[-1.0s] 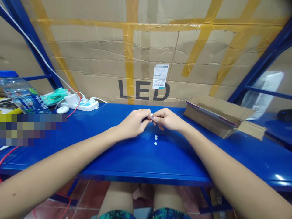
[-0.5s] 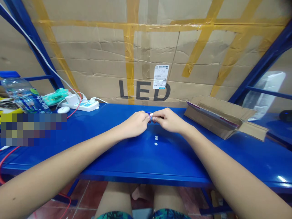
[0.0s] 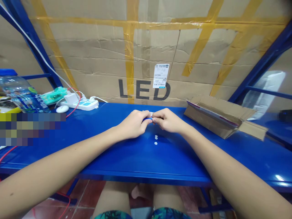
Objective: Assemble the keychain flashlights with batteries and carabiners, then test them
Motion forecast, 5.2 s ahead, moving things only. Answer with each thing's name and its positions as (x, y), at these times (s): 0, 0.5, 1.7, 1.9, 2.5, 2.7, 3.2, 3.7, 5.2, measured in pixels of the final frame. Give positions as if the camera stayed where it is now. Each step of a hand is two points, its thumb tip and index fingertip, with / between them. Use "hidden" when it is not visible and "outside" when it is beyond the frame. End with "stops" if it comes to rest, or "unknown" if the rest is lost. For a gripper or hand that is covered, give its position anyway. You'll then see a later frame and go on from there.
blue keychain flashlight: (150, 117) (152, 120) (150, 119) (150, 119) (151, 119) (152, 120) (156, 121) (154, 118) (173, 123)
left hand: (150, 120)/(151, 123) (152, 121)/(152, 124) (150, 117)/(149, 125) (151, 121)/(149, 128) (151, 121)/(152, 123) (151, 121)/(152, 124) (154, 123)/(152, 125) (152, 118)/(154, 120) (150, 113)/(149, 114)
right hand: (154, 120)/(157, 125) (155, 123)/(158, 125) (156, 120)/(157, 126) (157, 121)/(154, 127) (154, 121)/(156, 126) (153, 122)/(157, 126) (157, 125)/(161, 126) (153, 120)/(158, 125) (171, 121)/(172, 123)

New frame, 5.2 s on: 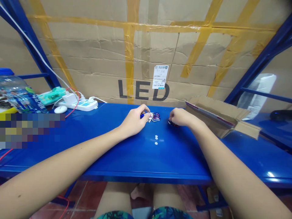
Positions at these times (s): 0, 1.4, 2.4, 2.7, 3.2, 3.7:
blue keychain flashlight: (144, 115) (148, 114) (149, 115) (146, 112) (148, 117) (151, 114)
left hand: (150, 114)/(150, 114) (151, 116)/(150, 119) (150, 116)/(150, 115) (144, 113)/(146, 110) (150, 119)/(153, 119) (136, 92)/(151, 103)
right hand: (171, 121)/(171, 123) (154, 116)/(156, 117) (156, 113)/(157, 116) (158, 115)/(158, 113) (151, 120)/(152, 124) (153, 117)/(153, 123)

